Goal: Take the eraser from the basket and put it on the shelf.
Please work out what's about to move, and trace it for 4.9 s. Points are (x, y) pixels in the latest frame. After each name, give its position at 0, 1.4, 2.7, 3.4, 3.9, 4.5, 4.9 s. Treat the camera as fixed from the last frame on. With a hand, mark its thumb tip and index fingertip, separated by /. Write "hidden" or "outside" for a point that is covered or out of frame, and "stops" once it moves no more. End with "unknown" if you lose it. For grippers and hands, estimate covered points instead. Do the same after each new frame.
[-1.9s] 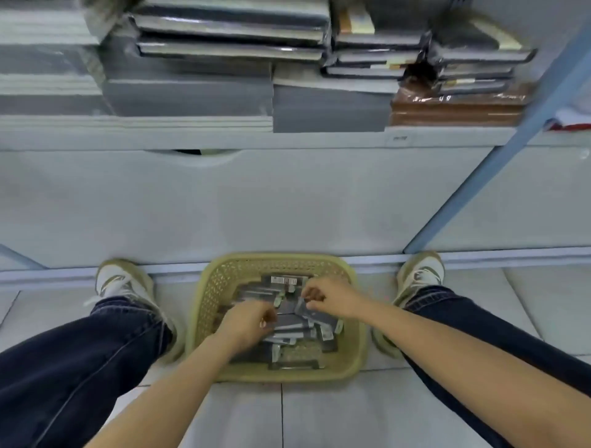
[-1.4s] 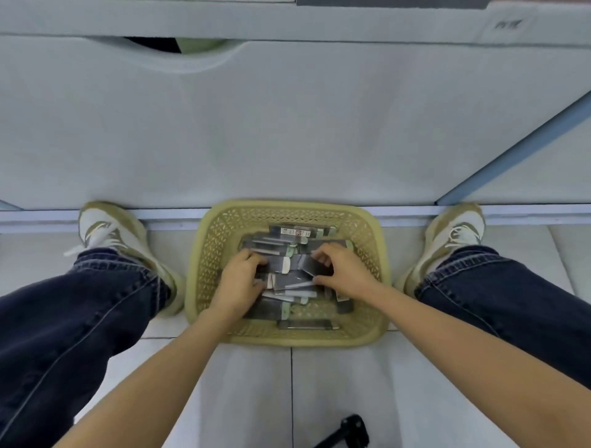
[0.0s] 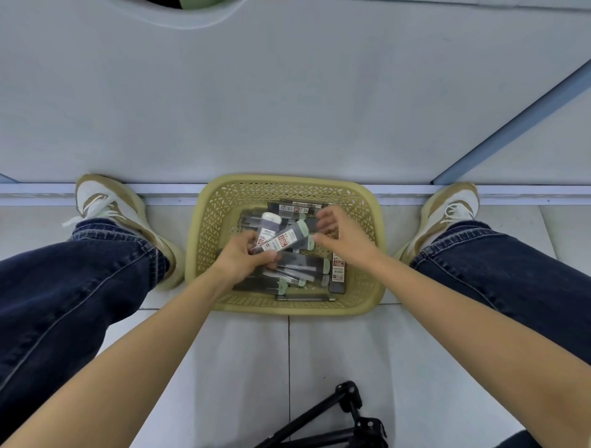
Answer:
white-capped grey case: (267, 231) (275, 236) (289, 178) hidden hidden hidden hidden
green-capped grey case: (284, 238) (291, 235) (308, 174) hidden hidden hidden hidden
pair of green-capped grey cases: hidden (311, 242) (329, 200) hidden hidden hidden hidden
left hand: (276, 253)/(272, 242) (293, 250)/(295, 239) (313, 202)/(318, 189) unknown
right hand: (309, 238)/(315, 216) (315, 236)/(316, 212) (337, 187)/(329, 180) unknown

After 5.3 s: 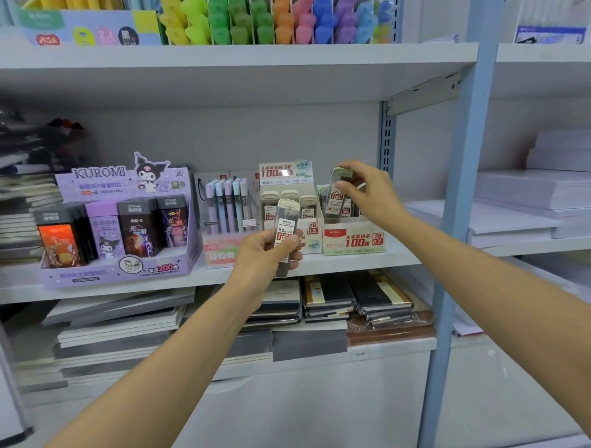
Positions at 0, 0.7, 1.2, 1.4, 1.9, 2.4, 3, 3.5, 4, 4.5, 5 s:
white-capped grey case: (286, 233) (289, 235) (317, 192) (311, 174) (312, 192) (302, 209) hidden hidden hidden hidden hidden
green-capped grey case: (338, 192) (329, 210) stops
left hand: (297, 235)/(299, 233) (303, 236)/(301, 227) (275, 253)/(269, 210) (274, 257)/(271, 211) (274, 251)/(275, 213) (270, 255)/(273, 217) outside outside outside outside outside
right hand: (337, 181)/(335, 167) (312, 187)/(308, 170) (328, 172)/(328, 165) (327, 160)/(328, 153) (320, 175)/(319, 168) (301, 194)/(302, 186) outside outside outside outside outside

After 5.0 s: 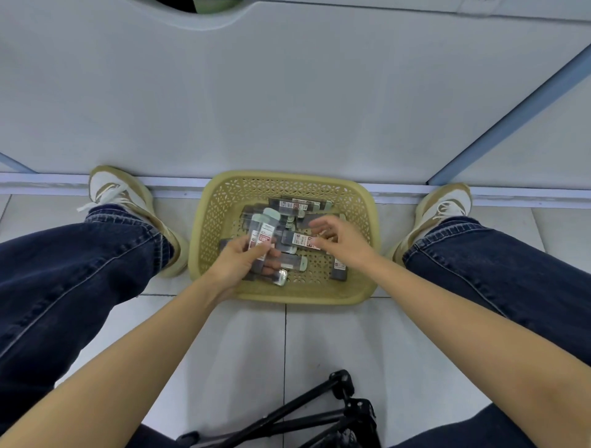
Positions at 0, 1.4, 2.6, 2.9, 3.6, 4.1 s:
pair of green-capped grey cases: (262, 238) (247, 233) (267, 93) outside hidden hidden
pair of green-capped grey cases: (301, 240) (258, 248) (300, 126) outside hidden hidden
left hand: (270, 242)/(276, 243) (260, 243)/(264, 244) (282, 94)/(296, 125) outside unknown
right hand: (310, 240)/(308, 223) (284, 266)/(291, 249) (328, 91)/(313, 91) outside unknown

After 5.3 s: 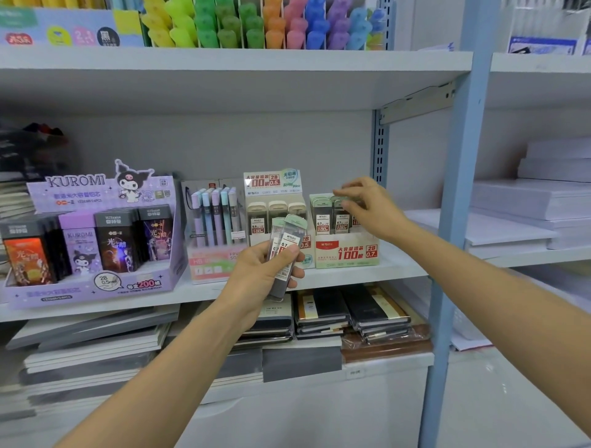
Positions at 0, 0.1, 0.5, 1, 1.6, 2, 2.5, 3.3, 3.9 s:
pair of green-capped grey cases: (287, 252) (288, 252) (334, 230) (357, 201) (352, 208) (343, 216) hidden hidden hidden
left hand: (296, 243)/(298, 243) (298, 244)/(302, 243) (332, 245)/(328, 235) (332, 269)/(329, 221) (331, 269)/(330, 221) (331, 270)/(332, 222) outside outside outside
right hand: (342, 199)/(334, 188) (340, 189)/(332, 176) (340, 217)/(334, 217) (361, 189)/(355, 179) (351, 199)/(342, 187) (341, 210)/(339, 195) outside outside outside

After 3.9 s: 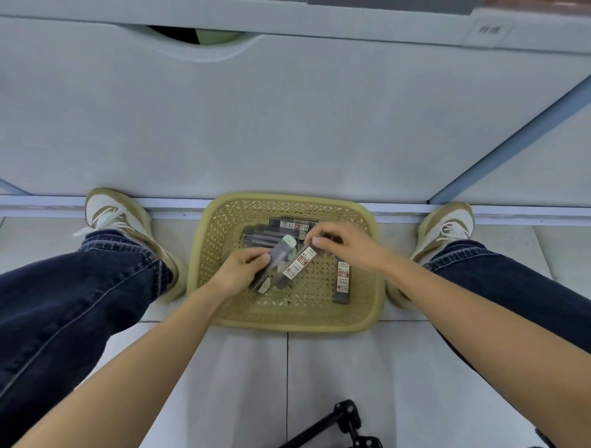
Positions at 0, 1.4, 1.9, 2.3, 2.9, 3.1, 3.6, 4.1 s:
pair of green-capped grey cases: hidden (288, 283) (287, 279) (294, 282) (303, 214) (334, 139) hidden hidden
green-capped grey case: hidden (301, 265) (293, 249) (289, 251) (287, 185) (319, 79) hidden hidden
green-capped grey case: (275, 260) (258, 245) (273, 254) (271, 257) (263, 190) (274, 104) hidden hidden
green-capped grey case: (265, 270) (252, 244) (268, 250) (265, 254) (252, 184) (256, 93) hidden hidden
left hand: (269, 254)/(278, 260) (263, 248)/(270, 253) (290, 266)/(295, 264) (286, 260)/(288, 259) (296, 200)/(293, 193) (329, 109)/(319, 122) unknown
right hand: (314, 240)/(306, 243) (302, 272)/(296, 266) (298, 252)/(307, 224) (294, 253)/(300, 245) (305, 194)/(301, 181) (354, 98)/(347, 90) unknown

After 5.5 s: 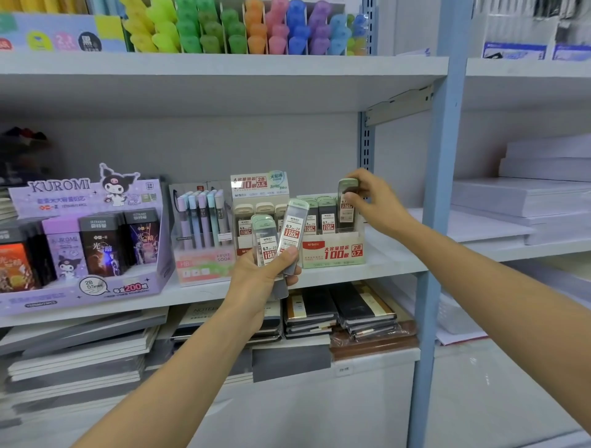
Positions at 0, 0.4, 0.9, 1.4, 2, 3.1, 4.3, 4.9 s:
pair of green-capped grey cases: (347, 203) (347, 220) (347, 220) hidden hidden hidden hidden hidden
green-capped grey case: (292, 236) (298, 240) (355, 188) (351, 207) (350, 203) hidden hidden hidden
green-capped grey case: (267, 248) (272, 251) (285, 258) (294, 257) (311, 260) (348, 216) (345, 221) (345, 221)
green-capped grey case: (259, 243) (263, 246) (276, 251) (279, 246) (296, 249) (296, 255) (340, 187) (357, 195)
left hand: (296, 247)/(289, 242) (300, 250)/(295, 250) (289, 245)/(303, 245) (297, 241)/(304, 236) (315, 244)/(318, 240) (300, 243)/(307, 239) (265, 269)/(259, 225) (265, 274)/(260, 225)
right hand: (346, 193)/(344, 185) (342, 195)/(341, 181) (366, 168)/(362, 155) (355, 192)/(345, 181) (313, 234)/(308, 225) (349, 204)/(347, 198) (352, 171)/(349, 170) (364, 176)/(359, 171)

